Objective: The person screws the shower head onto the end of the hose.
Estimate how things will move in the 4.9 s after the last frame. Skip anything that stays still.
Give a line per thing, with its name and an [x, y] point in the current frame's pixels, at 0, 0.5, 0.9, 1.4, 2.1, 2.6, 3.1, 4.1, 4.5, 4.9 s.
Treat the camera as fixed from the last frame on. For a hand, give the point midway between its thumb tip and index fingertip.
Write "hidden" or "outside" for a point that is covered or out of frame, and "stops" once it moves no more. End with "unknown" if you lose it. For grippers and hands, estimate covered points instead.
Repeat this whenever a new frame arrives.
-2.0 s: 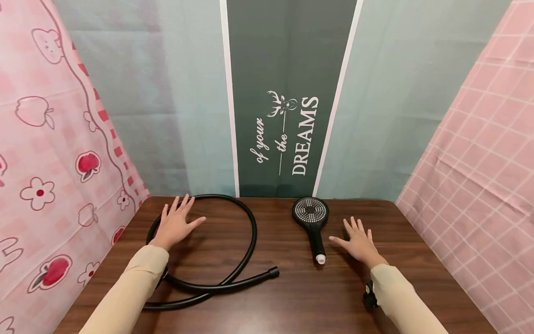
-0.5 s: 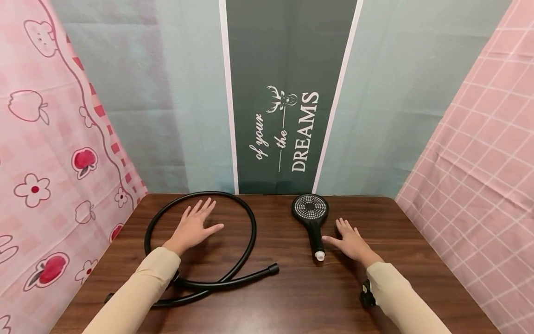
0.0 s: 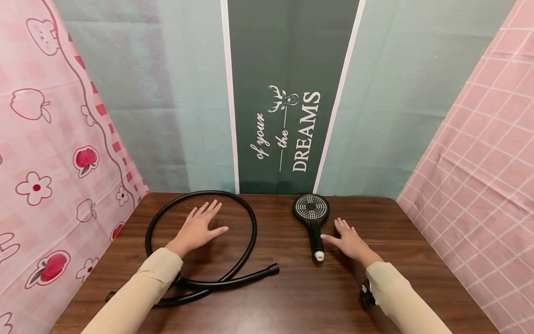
right hand: [335, 230] [331, 230] [330, 232] [327, 233] [325, 233] [326, 236] stops

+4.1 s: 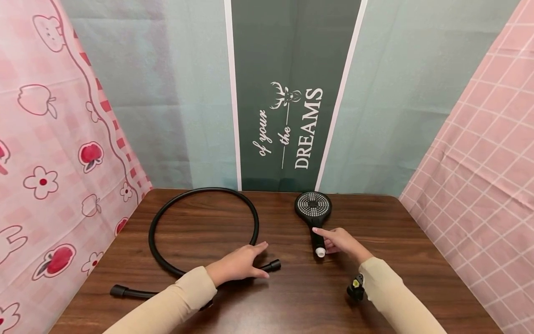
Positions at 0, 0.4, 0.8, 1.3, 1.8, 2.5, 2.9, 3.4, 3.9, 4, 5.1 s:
black handheld shower head: [315, 218] [315, 218] [315, 218] [314, 217] [314, 218] [313, 218] [313, 218] [314, 218] [313, 218] [314, 218] [319, 200]
left hand: [273, 263] [274, 266] [276, 269] [276, 274] [276, 276] [276, 273] [275, 271] [282, 264] [283, 256] [283, 255] [282, 242]
right hand: [324, 239] [325, 236] [325, 235] [323, 236] [317, 238] [314, 236] [314, 236] [315, 236] [312, 236] [311, 235] [309, 220]

